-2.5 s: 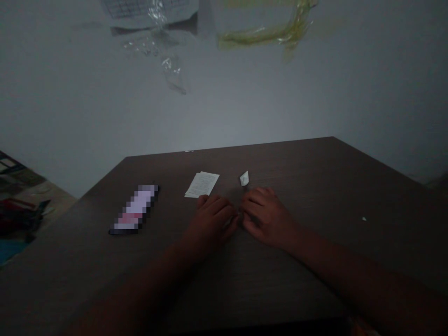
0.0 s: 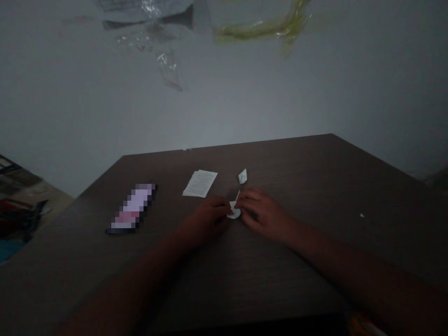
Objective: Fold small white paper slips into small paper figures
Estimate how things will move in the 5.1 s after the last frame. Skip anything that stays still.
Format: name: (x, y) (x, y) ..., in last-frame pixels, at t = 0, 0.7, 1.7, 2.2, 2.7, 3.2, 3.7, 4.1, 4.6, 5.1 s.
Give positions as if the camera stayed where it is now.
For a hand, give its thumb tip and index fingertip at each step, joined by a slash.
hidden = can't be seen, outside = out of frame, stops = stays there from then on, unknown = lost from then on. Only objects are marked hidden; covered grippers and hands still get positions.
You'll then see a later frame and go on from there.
left hand: (224, 219)/(235, 219) (223, 223)/(234, 220) (222, 216)/(227, 222) (219, 218)/(225, 227) (219, 219)/(228, 223) (227, 220)/(231, 217) (223, 218)/(230, 220) stops
right hand: (240, 212)/(232, 213) (242, 209)/(229, 205) (237, 216)/(229, 217) (234, 217)/(226, 218) (235, 218)/(226, 218) (235, 226)/(229, 224) stops

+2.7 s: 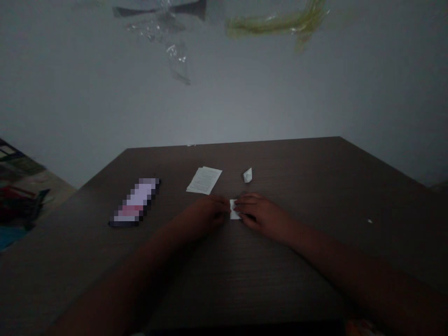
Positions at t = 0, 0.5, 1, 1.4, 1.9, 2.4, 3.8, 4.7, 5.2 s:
left hand: (222, 216)/(230, 221) (230, 218)/(234, 215) (227, 216)/(233, 218) (222, 215)/(232, 218) (220, 216)/(232, 220) (228, 216)/(232, 218) (220, 220)/(228, 225) (231, 222)/(238, 223) (231, 221)/(234, 223)
right hand: (238, 217)/(229, 216) (238, 225)/(232, 223) (241, 225)/(233, 219) (240, 224)/(232, 219) (238, 224)/(231, 221) (239, 224)/(232, 221) (240, 223)/(233, 222) (239, 224)/(233, 222) (245, 222)/(237, 222)

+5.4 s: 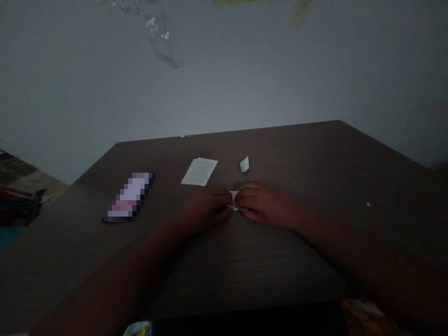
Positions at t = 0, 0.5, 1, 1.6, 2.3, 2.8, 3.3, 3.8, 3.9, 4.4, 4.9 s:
left hand: (230, 210)/(232, 211) (227, 201)/(232, 202) (231, 202)/(231, 200) (227, 199)/(227, 198) (224, 199)/(229, 198) (222, 197)/(227, 199) (222, 197)/(227, 200) (222, 199)/(226, 200) (221, 198)/(225, 200) (227, 202)/(233, 201) (226, 198)/(233, 203)
right hand: (238, 208)/(236, 211) (240, 198)/(236, 200) (238, 199)/(237, 204) (239, 198)/(236, 200) (242, 196)/(236, 202) (241, 195)/(236, 198) (243, 195)/(238, 200) stops

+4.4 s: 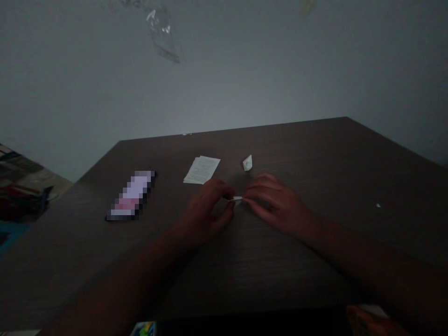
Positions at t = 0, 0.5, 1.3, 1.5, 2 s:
right hand: (244, 199)/(239, 204) (244, 197)/(241, 202) (246, 198)/(239, 201) (244, 200)/(238, 202) (252, 184)/(249, 187)

